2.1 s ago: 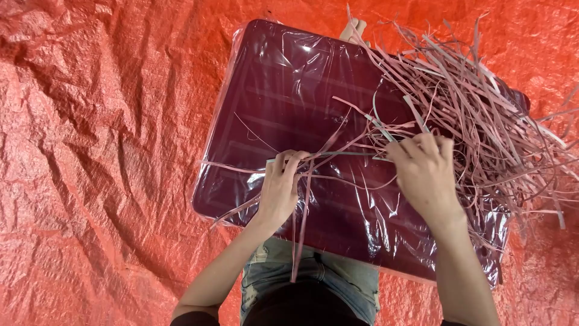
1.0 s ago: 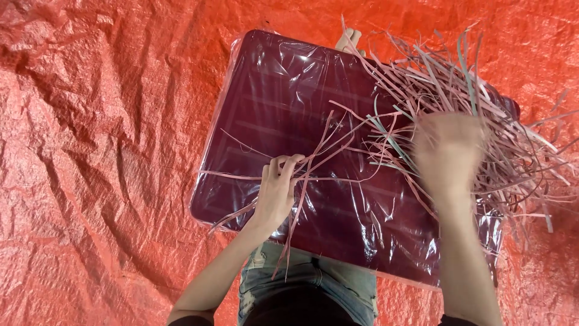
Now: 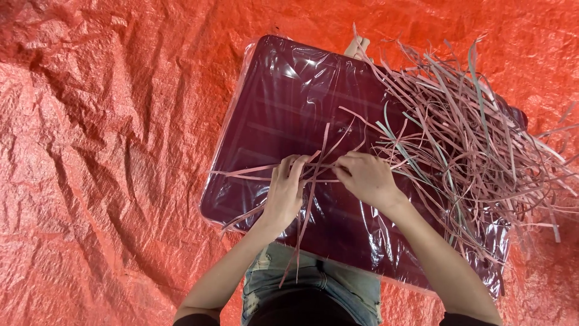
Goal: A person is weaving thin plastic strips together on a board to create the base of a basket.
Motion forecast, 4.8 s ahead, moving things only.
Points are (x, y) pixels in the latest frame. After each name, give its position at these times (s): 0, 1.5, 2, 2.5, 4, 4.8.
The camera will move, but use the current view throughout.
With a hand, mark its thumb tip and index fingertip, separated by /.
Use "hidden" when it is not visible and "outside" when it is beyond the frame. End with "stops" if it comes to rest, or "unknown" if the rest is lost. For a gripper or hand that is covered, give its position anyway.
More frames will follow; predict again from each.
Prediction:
star-shaped weave of pink strips: (312, 171) (316, 168) (318, 170) (332, 177) (335, 182) (332, 188)
left hand: (302, 181)/(309, 159) (303, 177)/(309, 172) (305, 175)/(319, 161) (321, 177)/(332, 164) (327, 178)/(334, 175) (329, 193)/(332, 181)
right hand: (335, 171)/(338, 173) (320, 159)/(322, 159) (321, 168)/(331, 158) (337, 175)/(336, 171) (342, 175)/(341, 172) (343, 207)/(352, 206)

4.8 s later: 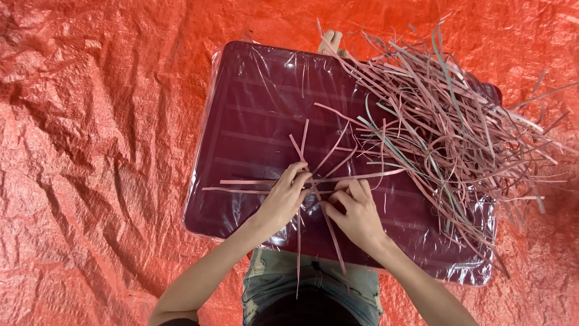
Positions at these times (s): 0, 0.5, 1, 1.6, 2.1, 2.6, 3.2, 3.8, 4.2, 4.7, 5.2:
star-shaped weave of pink strips: (311, 185) (312, 183) (313, 185) (319, 186) (325, 186) (326, 182) (320, 184) (318, 182) (319, 185) (319, 187) (313, 187)
pile of loose pink strips: (441, 126) (441, 126) (441, 126) (451, 123) (464, 124) (468, 121) (461, 130) stops
left hand: (309, 190)/(310, 178) (312, 191)/(312, 174) (310, 193)/(316, 169) (319, 197)/(322, 173) (325, 197)/(327, 173) (327, 191)/(326, 168) (318, 194)/(323, 170) (319, 191)/(316, 178) (317, 190)/(312, 177) (320, 189)/(315, 180) (293, 198)/(302, 185)
right hand: (324, 203)/(332, 200) (320, 195)/(326, 198) (320, 203)/(326, 204) (396, 174)/(420, 138) (425, 170)/(446, 116) (425, 161)/(455, 114) (431, 164)/(466, 129) (325, 203)/(335, 200) (330, 195)/(333, 195) (329, 190)/(332, 187) (330, 191)/(327, 188)

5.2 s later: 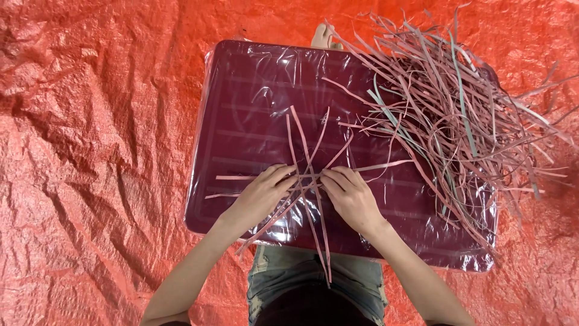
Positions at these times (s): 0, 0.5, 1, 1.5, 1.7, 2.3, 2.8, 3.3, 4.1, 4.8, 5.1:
left hand: (288, 193)/(296, 180) (289, 187)/(299, 177) (292, 186)/(301, 175) (291, 187)/(295, 180) (291, 187)/(297, 177) (292, 186)/(297, 179) (292, 184)/(298, 179) (291, 183)/(298, 177) (302, 195)/(299, 176) stops
right hand: (324, 184)/(321, 181) (325, 188)/(324, 189) (326, 186)/(325, 187) (343, 190)/(348, 182) (377, 192)/(384, 189) (350, 193)/(358, 186) (325, 188)/(325, 174) (327, 184)/(323, 181) (322, 186)/(323, 178) (315, 195)/(326, 178) (316, 195)/(326, 176)

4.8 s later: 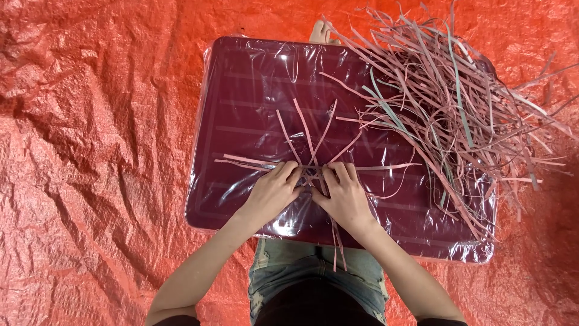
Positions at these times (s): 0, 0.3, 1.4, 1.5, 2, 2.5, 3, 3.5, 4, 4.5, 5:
left hand: (302, 187)/(301, 170) (303, 188)/(301, 170) (299, 163)/(305, 153) (298, 166)/(306, 150) (306, 185)/(296, 170) (305, 184)/(296, 173) (305, 167)/(308, 156) (303, 161)/(314, 151) (300, 170)/(313, 151) (303, 167)/(312, 151) (302, 166)/(314, 149)
right hand: (314, 188)/(324, 171) (316, 188)/(324, 170) (318, 185)/(323, 166) (320, 175)/(320, 159) (323, 164)/(315, 154) (323, 165)/(317, 159) (318, 179)/(319, 157) (319, 180)/(321, 164) (312, 182)/(320, 162) (318, 179)/(321, 162) (318, 176)/(322, 159)

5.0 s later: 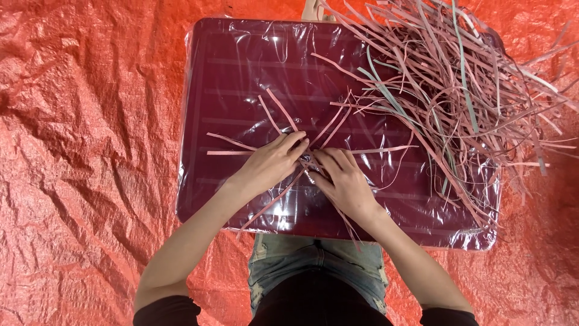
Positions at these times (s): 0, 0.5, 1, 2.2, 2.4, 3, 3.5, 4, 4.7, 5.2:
star-shaped weave of pink strips: (306, 159) (306, 159) (307, 159) (308, 163) (303, 168) (307, 172) stops
left hand: (292, 162)/(304, 143) (304, 173)/(304, 145) (302, 173)/(303, 147) (302, 173)/(303, 150) (300, 182)/(302, 159) (299, 187)/(309, 169) (297, 189)/(310, 176) (298, 190)/(309, 176) (295, 191)/(310, 174) (281, 189)/(301, 174)
right hand: (309, 173)/(313, 154) (315, 174)/(315, 165) (322, 175)/(313, 165) (314, 184)/(322, 163) (352, 205)/(363, 182) (340, 208)/(348, 202) (336, 193)/(340, 191) (332, 198)/(337, 196) (329, 183)/(335, 184) (313, 190)/(314, 181)

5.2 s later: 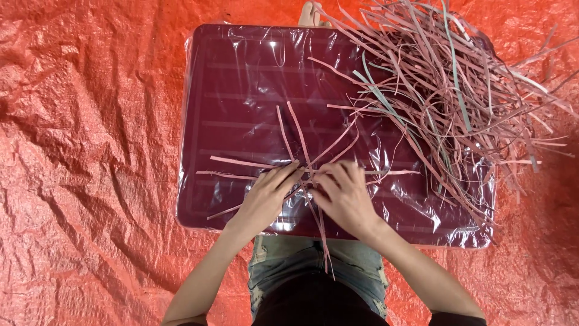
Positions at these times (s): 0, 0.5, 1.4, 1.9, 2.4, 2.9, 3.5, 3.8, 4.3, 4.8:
left hand: (282, 189)/(302, 174) (290, 185)/(299, 180) (292, 187)/(302, 170) (291, 184)/(299, 174) (290, 185)/(300, 175) (303, 193)/(297, 177) (302, 188)/(300, 176) (300, 187)/(303, 173) stops
right hand: (315, 190)/(315, 180) (309, 193)/(313, 176) (323, 184)/(314, 175) (317, 186)/(313, 169) (313, 188)/(311, 170) (317, 188)/(313, 170) (313, 192)/(312, 168) (315, 192)/(316, 169) (314, 184)/(314, 175) (315, 184)/(313, 176)

